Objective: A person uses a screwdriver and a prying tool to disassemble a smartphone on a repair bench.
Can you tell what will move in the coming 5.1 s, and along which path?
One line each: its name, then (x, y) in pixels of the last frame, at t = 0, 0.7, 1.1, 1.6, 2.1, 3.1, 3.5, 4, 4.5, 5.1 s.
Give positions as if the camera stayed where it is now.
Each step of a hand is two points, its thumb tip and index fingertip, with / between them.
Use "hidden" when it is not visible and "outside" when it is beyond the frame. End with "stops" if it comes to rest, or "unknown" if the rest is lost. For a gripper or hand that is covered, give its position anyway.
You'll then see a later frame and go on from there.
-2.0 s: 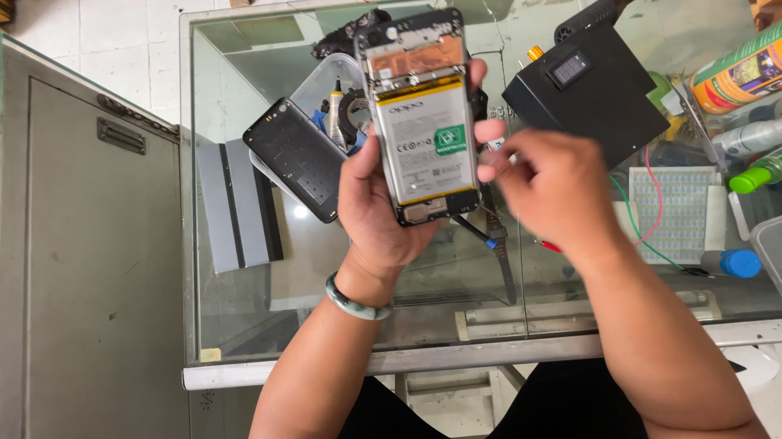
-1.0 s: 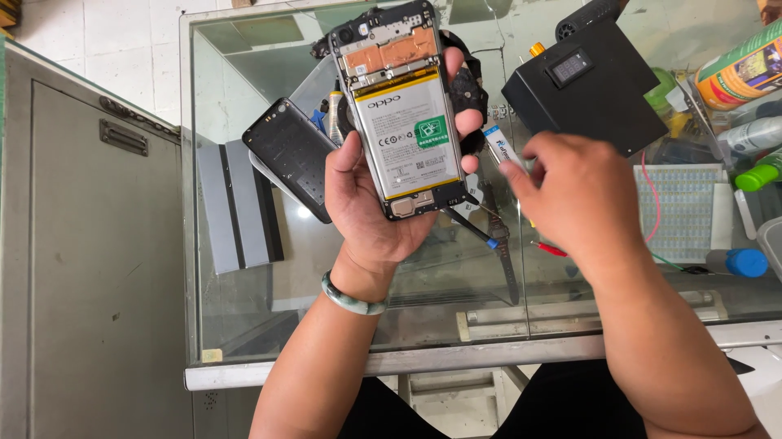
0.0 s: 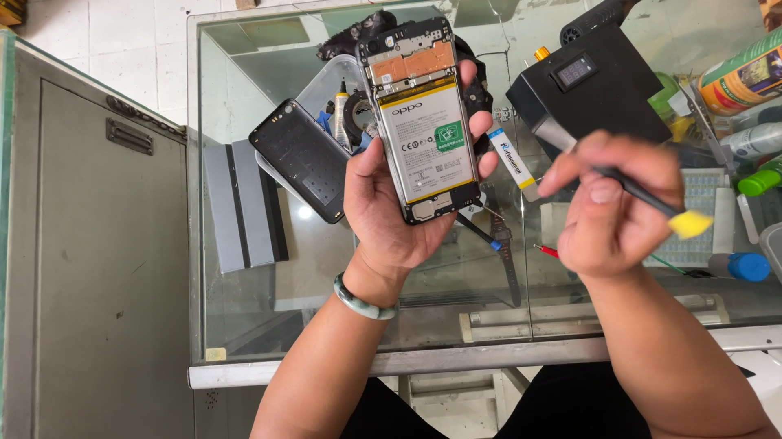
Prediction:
opened smartphone with exposed battery: (423, 122) (452, 141) (459, 143) (459, 143) (453, 144) (422, 136) (444, 146) (445, 149) (451, 152) (434, 126)
black screwdriver with yellow cap: (626, 182) (596, 223) (584, 232) (556, 241) (544, 243) (512, 218) (532, 214) (524, 232) (519, 203) (505, 224)
left hand: (380, 139)/(441, 72) (404, 133)/(473, 86) (411, 137)/(484, 96) (411, 137)/(488, 102) (410, 136)/(480, 95) (385, 126)/(430, 86) (407, 130)/(455, 94) (407, 132)/(461, 102) (417, 137)/(482, 115) (406, 132)/(435, 87)
right hand: (585, 184)/(592, 157) (624, 227)/(595, 207) (609, 231)/(566, 215) (565, 244)/(535, 227) (543, 244)/(526, 227) (500, 213)/(482, 211) (516, 210)/(507, 205) (499, 237)/(486, 219) (502, 206)/(482, 203) (534, 231)/(480, 211)

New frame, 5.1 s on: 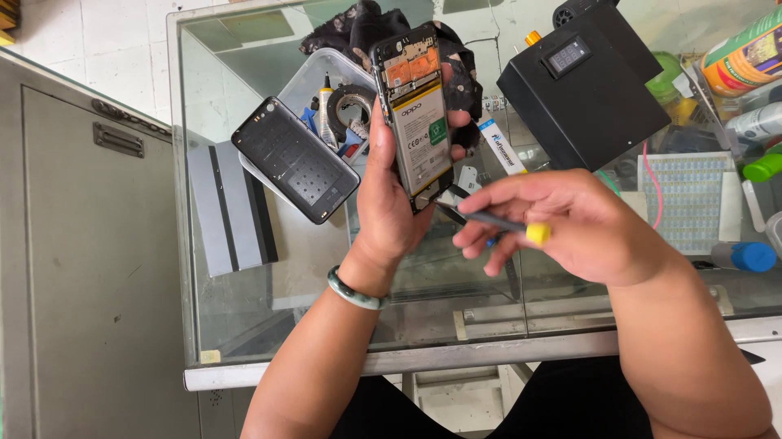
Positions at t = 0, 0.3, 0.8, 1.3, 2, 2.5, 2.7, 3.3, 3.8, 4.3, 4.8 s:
opened smartphone with exposed battery: (415, 119) (418, 116) (412, 114) (419, 114) (433, 124) (428, 121) (429, 121) (443, 127) (429, 123) (423, 140) (419, 144)
black screwdriver with yellow cap: (491, 221) (498, 205) (482, 212) (488, 219) (491, 223) (490, 226) (490, 227) (492, 230) (486, 229) (475, 232) hidden
left hand: (385, 127)/(416, 78) (390, 144)/(426, 76) (390, 148)/(429, 85) (395, 144)/(435, 88) (410, 148)/(446, 94) (407, 145)/(438, 92) (408, 144)/(437, 93) (424, 155)/(458, 101) (410, 140)/(438, 91) (388, 128)/(441, 107) (383, 126)/(452, 112)
right hand: (519, 228)/(467, 207) (488, 214)/(463, 161) (463, 198)/(481, 229) (461, 208)/(496, 228) (480, 210)/(505, 230) (509, 210)/(504, 248) (464, 217)/(497, 234) (470, 226)/(502, 243) (460, 212)/(494, 239) (470, 234)/(501, 260) (488, 208)/(499, 216)

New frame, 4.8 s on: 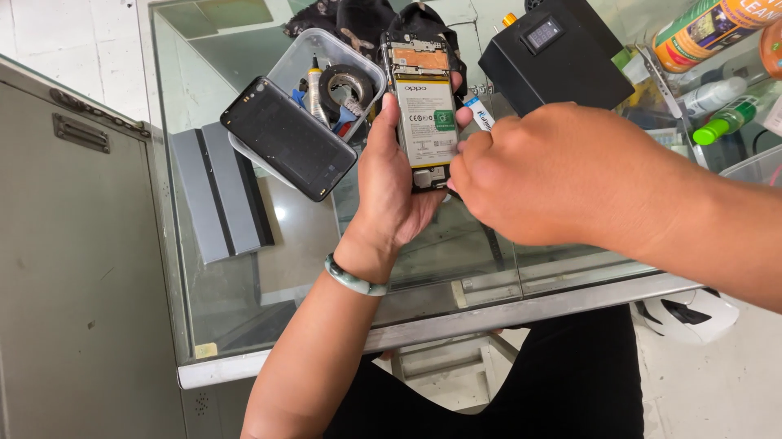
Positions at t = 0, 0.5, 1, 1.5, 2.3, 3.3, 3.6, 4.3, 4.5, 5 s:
opened smartphone with exposed battery: (424, 112) (416, 109) (420, 114) (413, 115) (414, 116) (412, 117) stops
left hand: (389, 95)/(455, 80) (379, 92)/(440, 73) (387, 98)/(444, 75) (380, 98)/(439, 76) (385, 102)/(436, 82) (380, 101)/(436, 86) (380, 102)/(438, 87) (376, 100)/(433, 85) stops
right hand: (495, 169)/(504, 177) (482, 151)/(482, 191) (478, 165)/(478, 179) (486, 173)/(503, 184) (487, 161)/(492, 178) (450, 201)/(476, 160) (478, 141)/(493, 180) (491, 139)/(469, 146) (491, 138)/(476, 165) (482, 144)/(493, 170)

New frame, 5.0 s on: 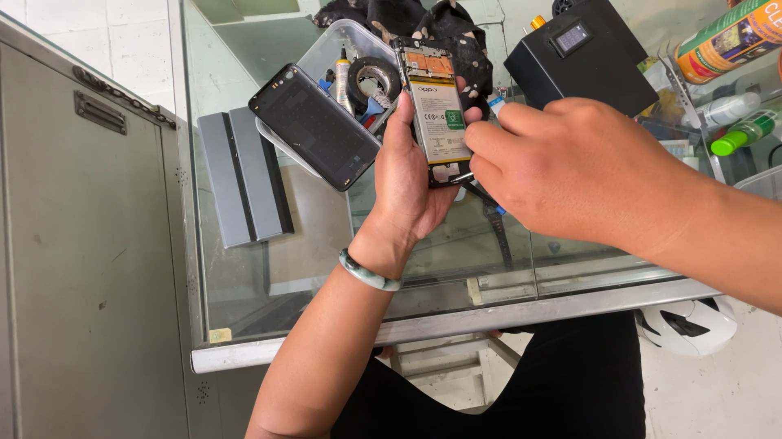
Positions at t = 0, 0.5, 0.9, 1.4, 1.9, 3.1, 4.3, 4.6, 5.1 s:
opened smartphone with exposed battery: (434, 112) (432, 112) (428, 109) (428, 111) (426, 111) (439, 119) (441, 121) (449, 120) (425, 108)
black screwdriver with yellow cap: (486, 173) (493, 169) (492, 171) (510, 170) (512, 199) (499, 205) (511, 203) (510, 203) (565, 82)
left hand: (404, 97)/(458, 80) (400, 95)/(448, 79) (396, 95)/(431, 74) (396, 95)/(435, 73) (394, 98)/(434, 74) (417, 105)/(435, 79) (413, 105)/(433, 78) (426, 108)/(441, 77) (390, 95)/(430, 62)
right hand: (511, 143)/(520, 170) (486, 177)/(514, 170) (520, 144)/(529, 180) (528, 143)/(535, 170) (462, 173)/(460, 164) (485, 173)/(482, 186) (474, 182)/(472, 180) (486, 182)/(485, 188) (546, 82)/(548, 58)

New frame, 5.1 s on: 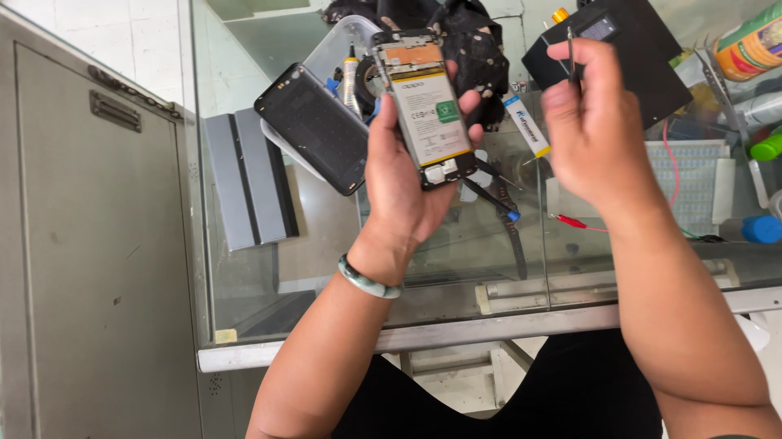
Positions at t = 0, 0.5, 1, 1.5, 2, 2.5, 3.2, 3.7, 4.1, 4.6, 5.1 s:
opened smartphone with exposed battery: (425, 110) (429, 110) (448, 125) (445, 125) (446, 125) (446, 125) (443, 124) stops
black screwdriver with yellow cap: (574, 83) (604, 110) (559, 168) (544, 167) (545, 167) (543, 171) (540, 178) (530, 162) stops
left hand: (388, 97)/(431, 62) (392, 97)/(446, 63) (414, 109)/(463, 79) (403, 105)/(459, 78) (437, 109)/(446, 84) (437, 112)/(446, 85) (438, 112)/(443, 86) (431, 111)/(436, 84) stops
right hand: (554, 84)/(557, 57) (657, 161)/(579, 78) (548, 171)/(545, 158) (533, 166)/(530, 160) (533, 167)/(535, 164) (527, 174)/(531, 164) (503, 182)/(519, 171) (518, 176)/(591, 137) (551, 159)/(599, 141) (537, 163)/(613, 136) (538, 160)/(606, 140)

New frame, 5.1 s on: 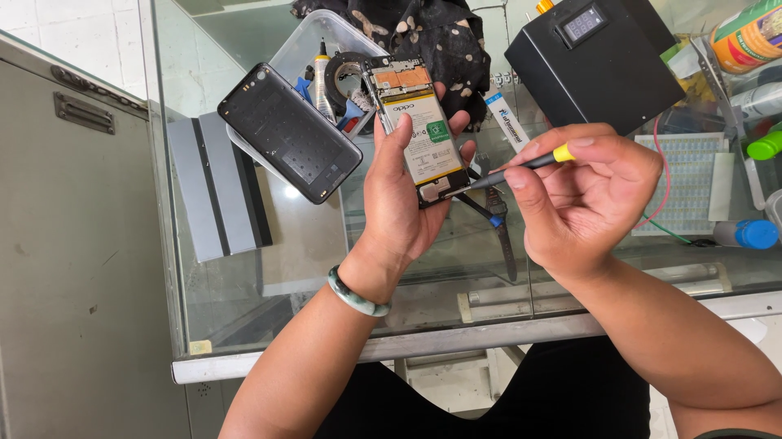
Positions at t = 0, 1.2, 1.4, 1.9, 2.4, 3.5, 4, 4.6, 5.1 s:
right hand: (517, 172)/(586, 153) (537, 172)/(572, 149) (533, 164)/(563, 146) (535, 165)/(555, 132) (544, 151)/(577, 113) (456, 192)/(444, 194) (464, 189)/(458, 201) (460, 191)/(467, 205) (463, 188)/(478, 219)

